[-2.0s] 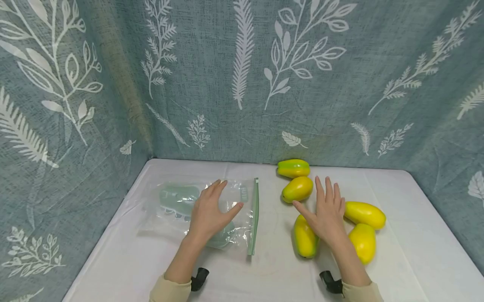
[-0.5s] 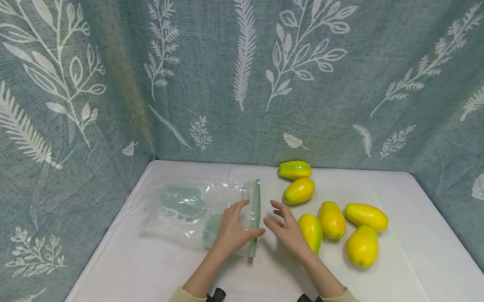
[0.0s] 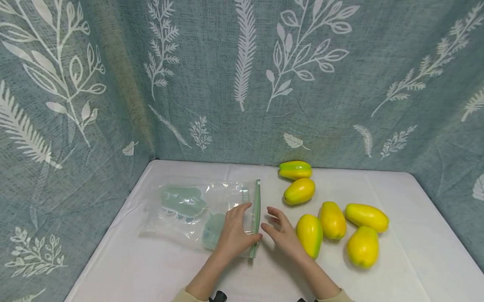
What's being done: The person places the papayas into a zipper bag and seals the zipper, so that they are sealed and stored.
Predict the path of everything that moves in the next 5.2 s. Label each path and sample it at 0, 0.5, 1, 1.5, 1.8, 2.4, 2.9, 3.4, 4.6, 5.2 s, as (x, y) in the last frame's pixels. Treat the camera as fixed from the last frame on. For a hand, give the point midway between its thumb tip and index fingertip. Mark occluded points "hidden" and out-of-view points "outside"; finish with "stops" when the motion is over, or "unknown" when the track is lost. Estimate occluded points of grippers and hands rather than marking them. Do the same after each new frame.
left hand: (246, 216) (243, 216) (239, 213) (239, 214) (239, 218) (241, 230) (237, 228) (231, 220) (222, 210) (209, 201)
right hand: (255, 212) (253, 215) (250, 217) (247, 219) (245, 221) (244, 222) (244, 220) (246, 221) (248, 225) (250, 230)

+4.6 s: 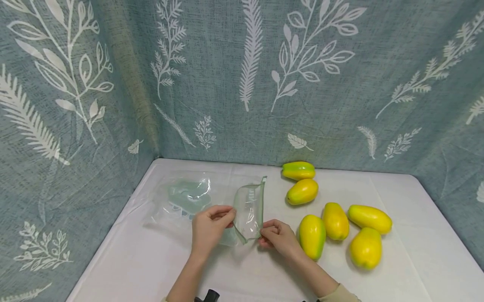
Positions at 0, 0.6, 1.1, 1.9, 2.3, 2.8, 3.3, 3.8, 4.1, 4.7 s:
left hand: (226, 209) (213, 200) (215, 199) (210, 194) (220, 200) (227, 203) stops
right hand: (251, 225) (253, 230) (252, 229) (254, 229) (254, 228) (267, 226) (302, 229) (301, 233) stops

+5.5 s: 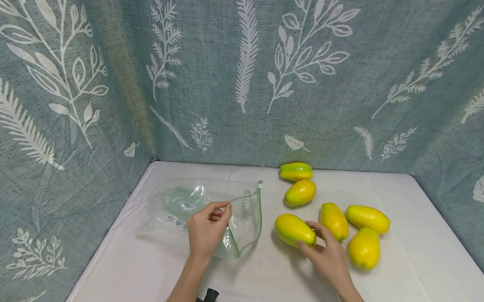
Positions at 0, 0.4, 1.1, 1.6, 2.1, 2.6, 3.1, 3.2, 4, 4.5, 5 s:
yellow papaya with green stripe: (295, 231) (284, 224) (258, 213) (225, 209) stops
left hand: (221, 205) (219, 203) (216, 199) (216, 197) (211, 194) (208, 190) stops
right hand: (291, 229) (280, 221) (256, 209) (242, 206) (260, 207) (290, 210) (315, 212) (317, 212) (320, 214) (320, 219) (322, 219)

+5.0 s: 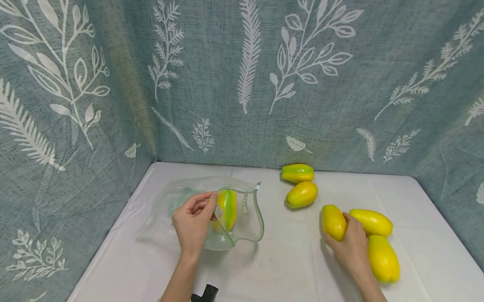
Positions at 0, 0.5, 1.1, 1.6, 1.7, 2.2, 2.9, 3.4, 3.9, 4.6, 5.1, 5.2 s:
yellow papaya: (334, 223) (330, 222) (305, 217) (284, 219) (279, 220) (259, 220) (214, 228) hidden hidden hidden hidden hidden
right hand: (324, 221) (319, 220) (294, 214) (275, 215) (270, 216) (251, 215) (239, 214) (258, 214) (277, 214) (310, 213) (336, 217) (340, 218)

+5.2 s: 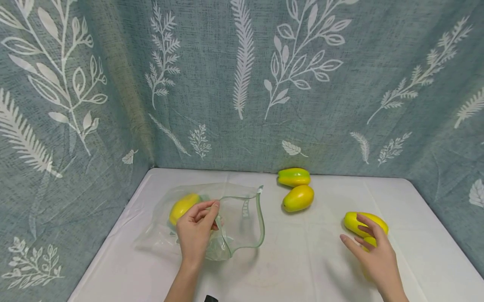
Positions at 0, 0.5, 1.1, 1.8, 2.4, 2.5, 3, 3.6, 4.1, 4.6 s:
yellow papaya: (374, 257) (374, 257) (374, 257) (376, 257) (366, 251) (362, 250) (334, 236) (301, 225) (278, 223) (258, 219)
right hand: (336, 221) (359, 230) (363, 244) (361, 255) (352, 244) (348, 241) (320, 228) (288, 219) (267, 218) (248, 213)

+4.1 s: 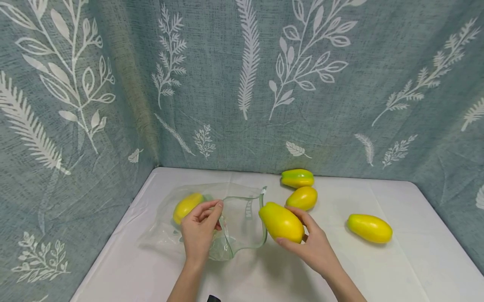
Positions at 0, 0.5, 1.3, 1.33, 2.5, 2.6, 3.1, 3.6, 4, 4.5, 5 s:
yellow papaya: (282, 223) (262, 218) (244, 209) (242, 210) (221, 214) stops
left hand: (213, 200) (212, 197) (208, 189) (208, 189) (210, 191) stops
right hand: (270, 218) (252, 213) (235, 204) (235, 204) (271, 205) (275, 205) (291, 206) (307, 206) (327, 203) (356, 206) (366, 212)

